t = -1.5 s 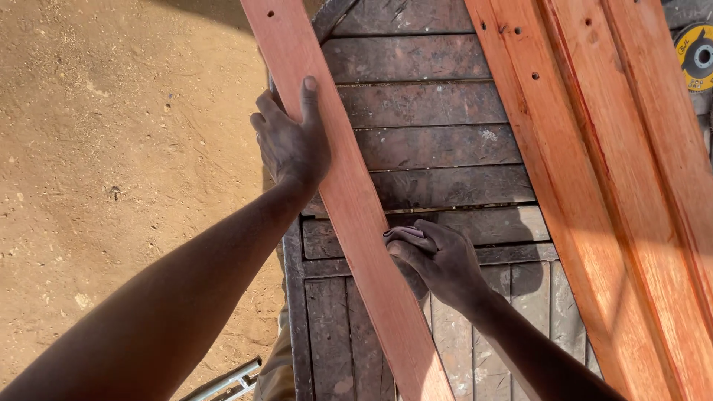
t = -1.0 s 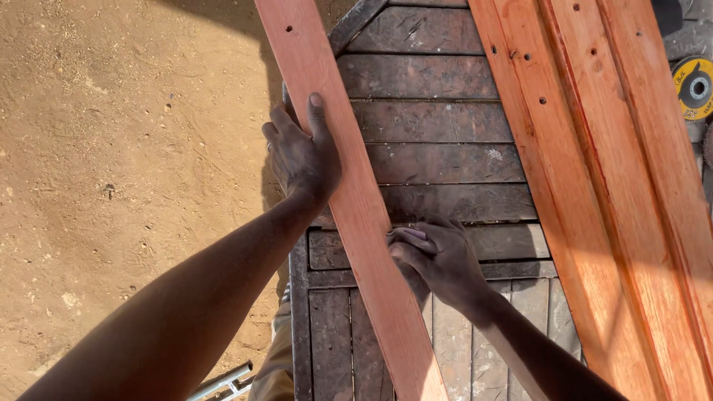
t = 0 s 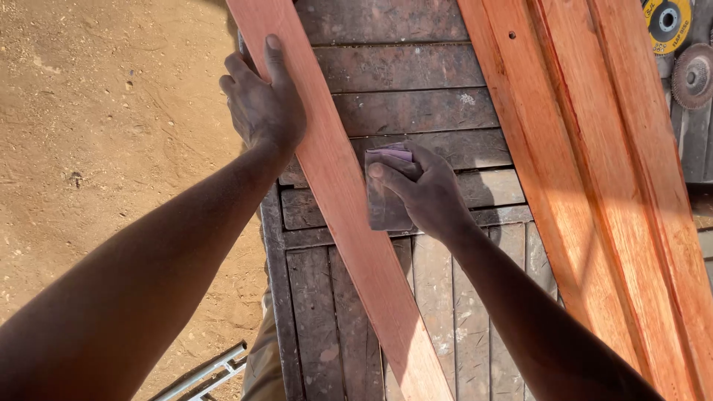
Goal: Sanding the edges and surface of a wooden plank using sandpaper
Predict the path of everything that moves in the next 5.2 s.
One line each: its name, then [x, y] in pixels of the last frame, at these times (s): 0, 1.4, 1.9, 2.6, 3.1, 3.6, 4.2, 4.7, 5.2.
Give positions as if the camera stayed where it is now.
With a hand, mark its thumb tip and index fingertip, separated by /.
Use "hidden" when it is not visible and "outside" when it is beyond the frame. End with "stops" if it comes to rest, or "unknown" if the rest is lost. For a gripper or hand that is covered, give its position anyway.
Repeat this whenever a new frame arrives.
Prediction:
pale reddish wooden plank: [345, 200] [346, 198] [346, 195] [349, 202] [342, 202] [348, 220] [349, 255] [352, 232] [366, 241]
folded sandpaper: [385, 189] [400, 244] [403, 240] [389, 188] [387, 198] [378, 201] [352, 183] [313, 297] [361, 279]
left hand: [266, 36]/[252, 59] [270, 36]/[257, 61] [269, 38]/[254, 60] [269, 39]/[254, 62] [269, 37]/[255, 59] [268, 43]/[255, 64] [277, 75]/[250, 69] [305, 283]/[306, 287] [359, 280]/[361, 276]
right hand: [371, 175]/[379, 172] [387, 225]/[390, 234] [388, 224]/[389, 230] [369, 186]/[378, 196] [367, 192]/[381, 204] [359, 205]/[373, 203] [342, 177]/[365, 190] [374, 290]/[378, 275] [406, 287]/[411, 284]

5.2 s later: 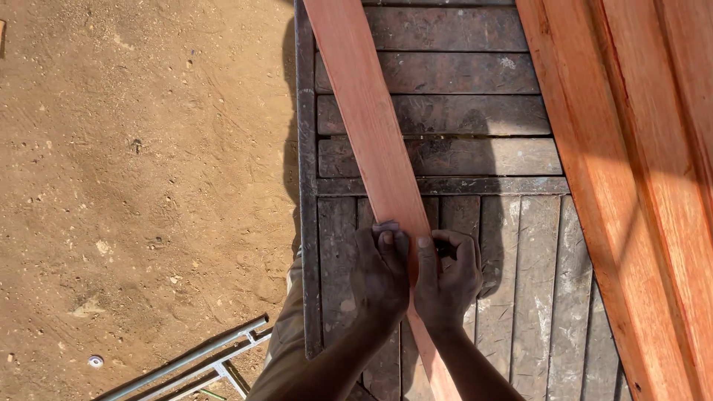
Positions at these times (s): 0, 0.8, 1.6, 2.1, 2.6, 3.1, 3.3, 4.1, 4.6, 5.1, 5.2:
pale reddish wooden plank: [393, 189] [404, 201] [398, 224] [407, 235] [363, 102] [385, 158] [368, 141] [484, 342] [428, 234] [441, 268] [431, 261]
folded sandpaper: [385, 228] [398, 249] [346, 93] [400, 153] [423, 198] [400, 90] [443, 230] outside [489, 312] [408, 208] [459, 292]
left hand: [383, 227]/[386, 227] [398, 248]/[398, 260] [350, 101]/[343, 114] [402, 158]/[364, 117] [422, 186]/[430, 141] [399, 90]/[407, 36] [444, 241]/[451, 199] [420, 370]/[473, 318] [337, 25]/outside [339, 14]/outside [338, 18]/outside
right hand: [429, 236]/[434, 237] [426, 239]/[437, 237] [433, 253]/[432, 241] [451, 253]/[440, 236] [427, 242]/[430, 229] [390, 239]/[431, 201] [402, 290]/[441, 250] outside/[473, 394] [477, 315]/[492, 305] [382, 223]/[395, 217] [438, 284]/[450, 280]

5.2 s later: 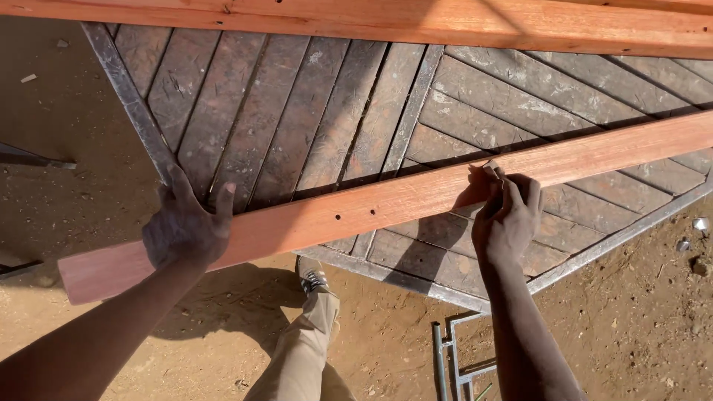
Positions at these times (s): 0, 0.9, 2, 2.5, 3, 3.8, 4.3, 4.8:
pale reddish wooden plank: [457, 186] [449, 178] [436, 194] [450, 190] [471, 187] [451, 186] [449, 187] [470, 184]
folded sandpaper: [492, 175] [386, 173] [364, 219] [399, 216] [442, 202] [414, 212] [411, 211] [430, 187]
left hand: [228, 189]/[165, 164] [222, 186]/[167, 164] [214, 189]/[165, 165] [213, 186]/[168, 166] [218, 188]/[173, 166] stops
right hand: [479, 189]/[479, 178] [371, 199]/[368, 185] [358, 232]/[352, 211] [397, 238]/[400, 217] [436, 220]/[438, 203] [420, 222]/[421, 212] [418, 220]/[424, 207] [441, 202]/[435, 183]

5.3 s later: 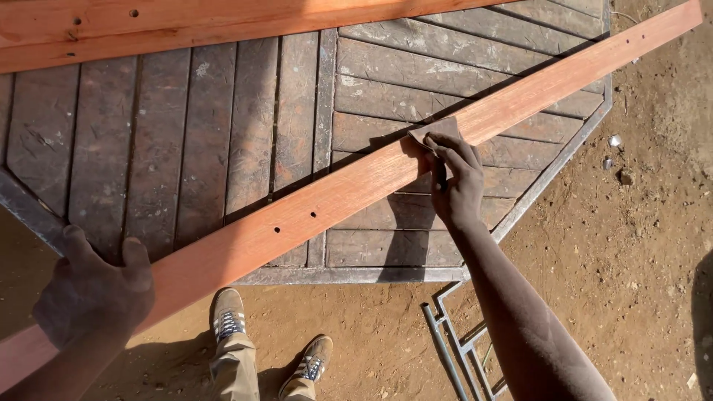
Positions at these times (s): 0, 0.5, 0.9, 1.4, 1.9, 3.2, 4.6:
pale reddish wooden plank: [390, 169] [374, 176] [353, 186] [322, 195] [333, 200] [322, 199] [324, 203]
folded sandpaper: [435, 136] [432, 124] [399, 148] [214, 233] [250, 199] outside outside
left hand: [135, 235]/[73, 226] [137, 238]/[82, 232] [136, 239]/[70, 231] [169, 284]/[131, 220] [253, 248]/[252, 230] outside outside
right hand: [435, 153]/[424, 141] [432, 144]/[424, 134] [373, 174]/[375, 164] [211, 269]/[210, 254] [308, 133]/[322, 150] [309, 144]/[326, 158] [311, 148]/[323, 158]

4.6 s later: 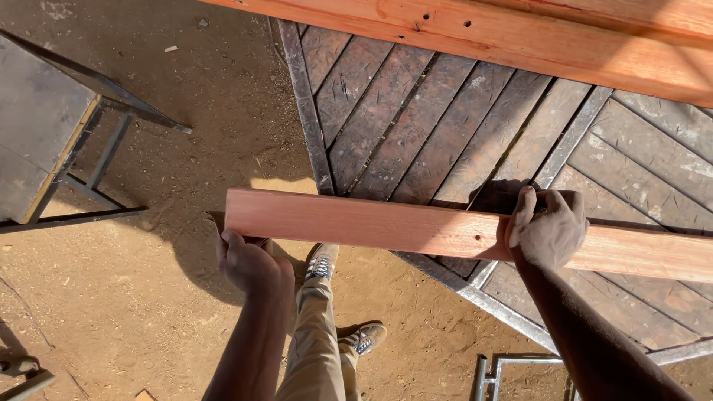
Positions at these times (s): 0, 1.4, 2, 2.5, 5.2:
pale reddish wooden plank: [490, 236] [494, 239] [601, 232] [700, 252] outside
folded sandpaper: [217, 226] hidden [430, 197] [501, 234] outside
left hand: [243, 238]/[248, 225] [440, 215]/[437, 209] [414, 211]/[429, 201] [499, 217]/[498, 222] outside
right hand: [531, 193]/[532, 205] [537, 189]/[534, 201] [544, 183]/[540, 202] [523, 243]/[516, 231] outside

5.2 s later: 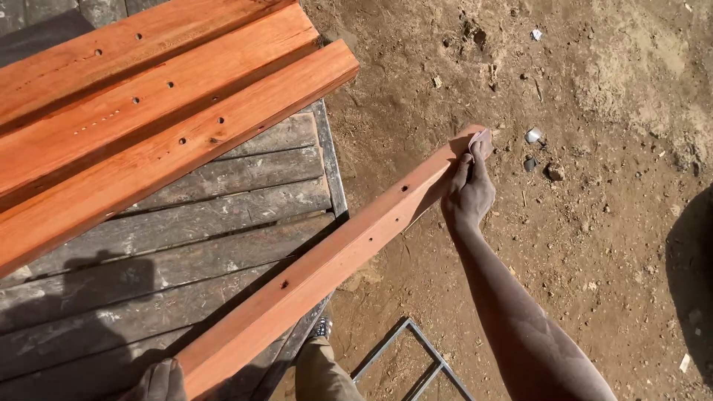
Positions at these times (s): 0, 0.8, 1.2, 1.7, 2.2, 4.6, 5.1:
pale reddish wooden plank: [301, 284] [284, 286] [282, 261] [218, 289] [243, 262] hidden hidden
folded sandpaper: [479, 143] [453, 131] [244, 289] [262, 241] [427, 105] [315, 152] [406, 66]
left hand: [176, 360]/[176, 364] [195, 393]/[149, 360] outside/[122, 339] [145, 366]/[101, 351] [132, 369]/[90, 325] unknown
right hand: [468, 157]/[475, 144] [445, 156]/[446, 133] [279, 325]/[246, 307] [263, 285]/[257, 255] [414, 128]/[422, 107] [313, 184]/[317, 155] [395, 96]/[402, 75]

